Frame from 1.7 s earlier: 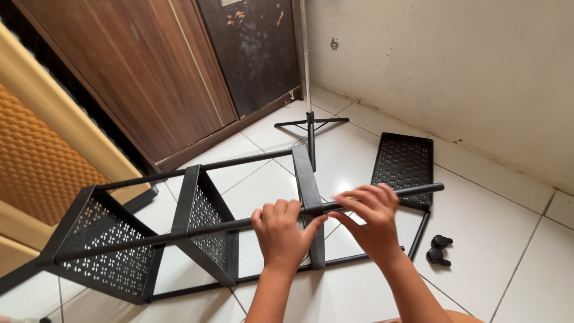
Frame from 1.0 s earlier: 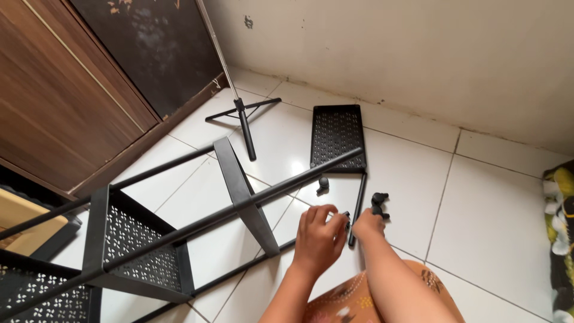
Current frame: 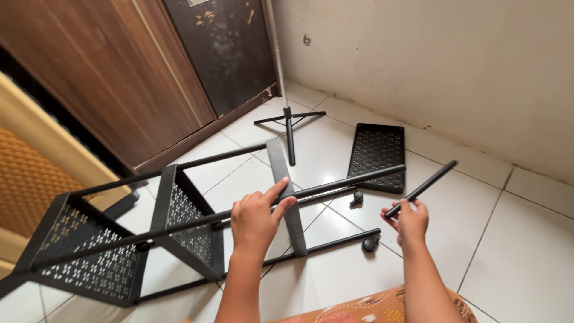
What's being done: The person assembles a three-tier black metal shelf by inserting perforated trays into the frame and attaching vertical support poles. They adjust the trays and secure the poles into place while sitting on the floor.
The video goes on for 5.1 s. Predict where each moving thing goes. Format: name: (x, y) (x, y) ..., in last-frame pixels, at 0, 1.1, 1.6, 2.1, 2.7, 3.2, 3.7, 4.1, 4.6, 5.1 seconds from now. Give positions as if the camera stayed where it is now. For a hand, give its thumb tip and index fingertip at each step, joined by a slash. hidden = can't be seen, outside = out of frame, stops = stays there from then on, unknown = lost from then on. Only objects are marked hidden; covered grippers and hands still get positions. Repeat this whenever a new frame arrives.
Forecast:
black shelf frame: (184, 224) (159, 275) (168, 269) (166, 266) (166, 266) (168, 265) (165, 267) stops
black support pole: (422, 189) (325, 122) (310, 140) stops
left hand: (296, 198)/(285, 179) (266, 166)/(267, 168) (267, 164)/(270, 169) (269, 164)/(272, 167) (270, 165)/(272, 167) (271, 165)/(272, 167) (281, 165)/(281, 158) (289, 161)/(286, 158) (285, 163)/(285, 160) (282, 163)/(284, 160)
right hand: (403, 201)/(408, 200) (296, 144)/(312, 139) (290, 154)/(298, 153) (284, 156)/(292, 156) (282, 159)/(284, 161) (281, 158)/(285, 162) (297, 151)/(292, 159) (296, 151)/(290, 163) (294, 152)/(295, 163) (292, 153)/(291, 164)

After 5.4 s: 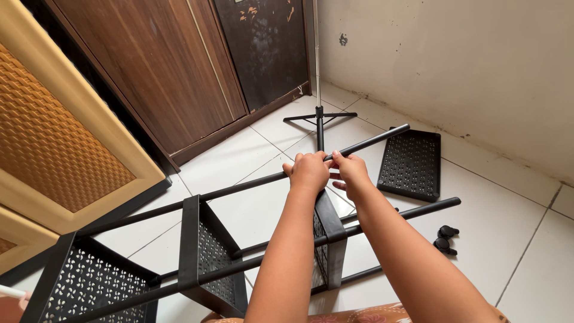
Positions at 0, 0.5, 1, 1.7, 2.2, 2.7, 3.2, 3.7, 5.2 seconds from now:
black support pole: (368, 143) (367, 144) (365, 144) (364, 145) (364, 144) (364, 145) (364, 142) (370, 146) (360, 153)
left hand: (331, 162)/(325, 162) (333, 162)/(321, 162) (331, 161)/(319, 167) (329, 163)/(319, 167) (331, 163)/(323, 166) (330, 163)/(323, 165) (330, 162)/(321, 166) (331, 163)/(325, 166) (303, 159)/(297, 180)
right hand: (335, 152)/(333, 162) (334, 152)/(333, 161) (333, 153)/(332, 162) (355, 149)/(350, 149) (350, 146)/(346, 148) (348, 144)/(346, 148) (348, 141)/(351, 145) (339, 150)/(347, 136) (327, 164)/(332, 170)

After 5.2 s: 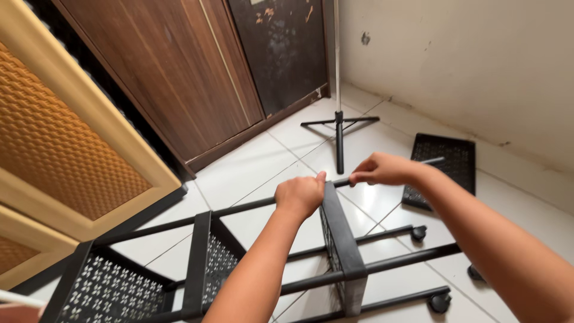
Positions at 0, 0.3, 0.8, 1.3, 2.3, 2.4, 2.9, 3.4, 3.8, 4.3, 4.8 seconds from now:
black shelf frame: (215, 265) (216, 258) (216, 264) (213, 281) (220, 278) (222, 278) (225, 259) (225, 250) (223, 251) (225, 256) (238, 235)
black caster wheel: (419, 233) (419, 233) (419, 233) (419, 233) (419, 233) (419, 233) (419, 233) (419, 233) (465, 255) (528, 262) (528, 262)
black caster wheel: (439, 303) (439, 303) (439, 303) (439, 303) (439, 303) (439, 303) (439, 303) (439, 303) (439, 303) (440, 295) (479, 264)
left hand: (322, 174)/(314, 196) (320, 174)/(312, 195) (317, 175)/(313, 193) (332, 216)/(318, 211) (345, 242)/(334, 248) (348, 241)/(335, 250) (335, 230)/(328, 230) (328, 226)/(322, 220) (327, 227)/(322, 229) (327, 225)/(324, 237) (327, 225)/(320, 227)
right hand: (349, 181)/(353, 186) (351, 194)/(360, 179) (357, 187)/(364, 187) (383, 247)/(376, 227) (381, 254)/(382, 259) (376, 253)/(378, 253) (451, 250)/(461, 235) (415, 246)/(418, 240) (432, 260)/(445, 251) (443, 295)/(447, 282) (428, 275)/(436, 241)

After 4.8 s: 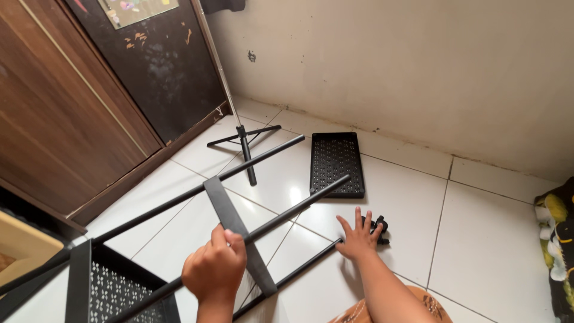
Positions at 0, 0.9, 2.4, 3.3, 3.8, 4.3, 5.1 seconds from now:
black shelf frame: (135, 274) (153, 252) (176, 244) (128, 308) (136, 283) stops
black perforated tray: (336, 165) (336, 165) (333, 165) (310, 200) (307, 191) stops
black caster wheel: (367, 224) (393, 225) (400, 233) stops
black caster wheel: (381, 224) (408, 218) (414, 214) stops
black caster wheel: (382, 239) (403, 228) (408, 222) stops
left hand: (225, 232)/(221, 236) (222, 233)/(217, 229) (279, 232)/(291, 202) (301, 221)/(295, 209) (319, 207)/(311, 198) stops
right hand: (340, 248)/(339, 216) (380, 218)/(377, 208) (340, 187)/(349, 185) (322, 194)/(317, 182) (327, 197)/(319, 187) (327, 200)/(319, 193) (333, 197)/(321, 195)

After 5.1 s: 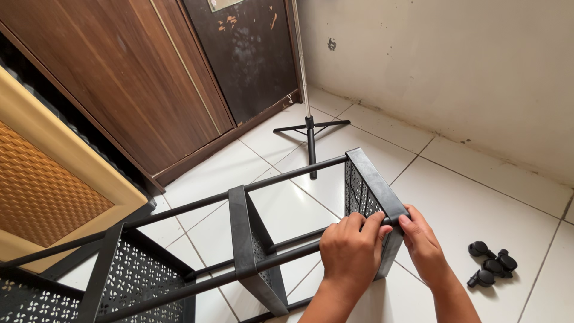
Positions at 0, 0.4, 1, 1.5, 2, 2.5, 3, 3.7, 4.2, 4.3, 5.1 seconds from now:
left hand: (389, 228)/(379, 216) (389, 230)/(380, 219) (362, 186)/(353, 181) (357, 147)/(342, 158) (357, 147)/(341, 161) (352, 150)/(338, 157) (348, 149)/(336, 154) (348, 150)/(338, 153) (348, 148)/(339, 152) (348, 150)/(339, 153) (344, 162)/(343, 156)
right hand: (405, 219)/(390, 213) (403, 219)/(389, 213) (397, 214)/(385, 207) (385, 216)/(381, 203) (385, 219)/(382, 205) (386, 218)/(382, 205) (386, 219)/(382, 204) (383, 220)/(402, 192) (370, 222)/(364, 221) (370, 223)/(366, 225) (371, 223)/(367, 226)

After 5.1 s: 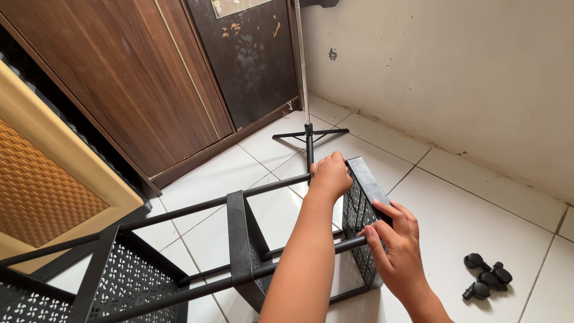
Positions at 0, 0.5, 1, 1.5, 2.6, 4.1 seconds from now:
left hand: (343, 170)/(342, 164) (342, 171)/(340, 165) (343, 171)/(340, 165) (344, 158)/(342, 161) (354, 157)/(332, 159) (343, 225)/(334, 248)

